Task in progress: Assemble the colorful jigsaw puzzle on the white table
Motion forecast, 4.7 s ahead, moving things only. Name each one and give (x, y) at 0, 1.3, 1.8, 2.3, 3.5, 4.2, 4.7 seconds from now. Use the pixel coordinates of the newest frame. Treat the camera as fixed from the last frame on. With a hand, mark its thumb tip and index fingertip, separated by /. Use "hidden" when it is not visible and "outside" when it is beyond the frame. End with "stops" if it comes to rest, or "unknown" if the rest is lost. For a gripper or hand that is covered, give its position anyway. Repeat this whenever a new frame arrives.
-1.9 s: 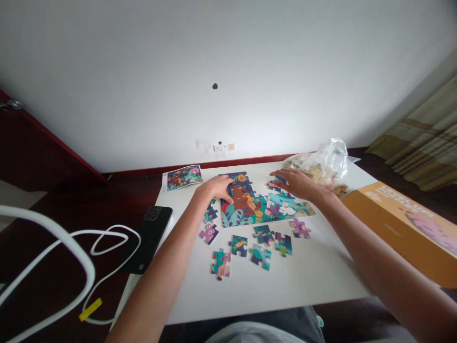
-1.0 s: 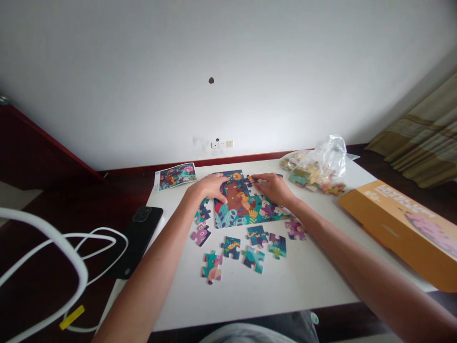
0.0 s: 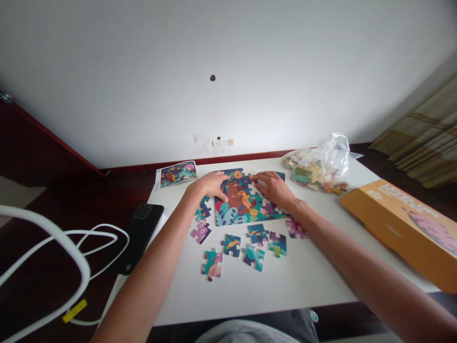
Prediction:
navy and teal puzzle piece with a yellow figure: (231, 245) (231, 245) (231, 245) (231, 245) (244, 204) (246, 167) (246, 169)
right hand: (256, 183)/(251, 180) (273, 178)/(269, 171) (248, 200)/(240, 195) (255, 196)/(249, 193) (240, 211)/(234, 205) (247, 165)/(246, 163) (248, 168)/(246, 165)

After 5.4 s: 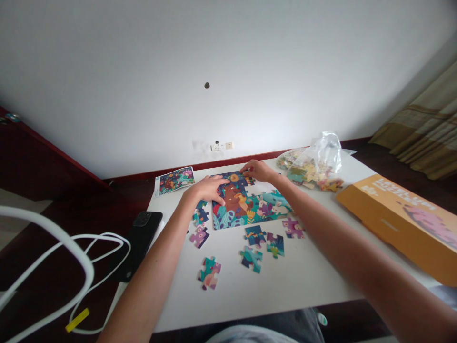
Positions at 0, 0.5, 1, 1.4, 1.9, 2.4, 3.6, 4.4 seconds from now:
left hand: (223, 206)/(229, 182) (224, 206)/(229, 182) (223, 206)/(229, 182) (224, 206)/(229, 182) (224, 206)/(230, 184) (224, 206)/(230, 184) (244, 192)/(247, 183) (244, 192)/(248, 183)
right hand: (245, 174)/(240, 173) (245, 174)/(240, 173) (249, 170)/(242, 168) (243, 174)/(242, 170) (244, 173)/(241, 170) (242, 175)/(239, 171) (246, 170)/(241, 167) (247, 167)/(243, 163)

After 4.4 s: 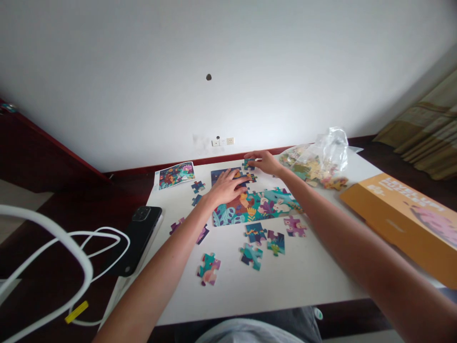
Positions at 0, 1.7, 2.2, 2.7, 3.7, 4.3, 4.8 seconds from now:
left hand: (246, 188)/(250, 179) (203, 188)/(208, 183) (203, 187)/(208, 183) (205, 189)/(207, 183) (203, 189)/(207, 182) (193, 189)/(194, 181) (197, 195)/(193, 185)
right hand: (249, 163)/(244, 159) (204, 228)/(199, 220) (206, 252)/(206, 246) (209, 280)/(208, 268) (204, 280)/(206, 268) (203, 276)/(204, 266) (204, 281)/(204, 266)

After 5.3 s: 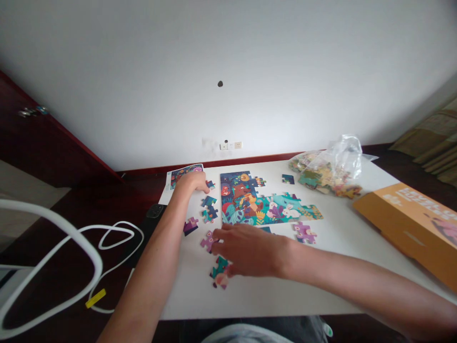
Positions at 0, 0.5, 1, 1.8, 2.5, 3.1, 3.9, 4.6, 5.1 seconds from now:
blue patterned puzzle piece: (210, 185) (252, 186) (255, 186) (254, 186) (254, 186) (246, 185) stops
left hand: (210, 193)/(207, 185) (251, 196)/(248, 179) (248, 188)/(249, 179) (253, 196)/(252, 184) (253, 196)/(253, 183) (246, 196)/(245, 183) (241, 195)/(242, 181) stops
right hand: (225, 271)/(218, 252) (264, 187)/(258, 173) (264, 184)/(258, 183) (264, 191)/(261, 187) (264, 193)/(263, 185) (256, 192)/(257, 187) (251, 191)/(254, 188) (270, 179)/(269, 176) (282, 232)/(276, 218)

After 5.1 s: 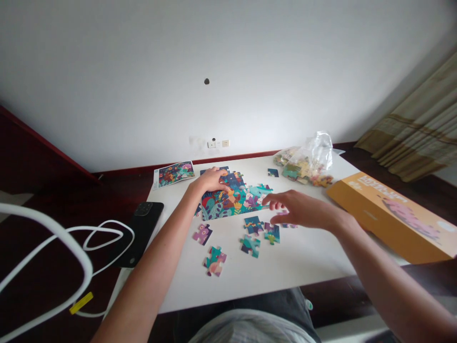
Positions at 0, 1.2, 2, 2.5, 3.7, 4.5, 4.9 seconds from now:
green and purple puzzle piece: (271, 233) (271, 226) (274, 187) stops
right hand: (269, 219)/(263, 208) (272, 235)/(263, 225) (277, 193)/(269, 187) (276, 192)/(269, 188) (278, 194)/(269, 188) (278, 195)/(270, 189) (274, 183)/(270, 181)

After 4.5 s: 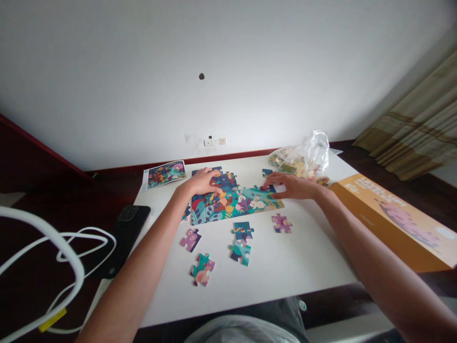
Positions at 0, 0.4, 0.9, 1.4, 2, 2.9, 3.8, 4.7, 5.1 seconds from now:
pink and purple puzzle piece: (281, 223) (281, 223) (281, 223) (281, 223) (288, 224) (263, 174) (255, 175) stops
right hand: (271, 197)/(263, 191) (268, 185)/(264, 182) (272, 177)/(268, 173) (276, 203)/(274, 199) (284, 231)/(276, 223) (263, 171)/(260, 169) (269, 173)/(265, 169) (268, 173)/(265, 164) (269, 169)/(264, 167)

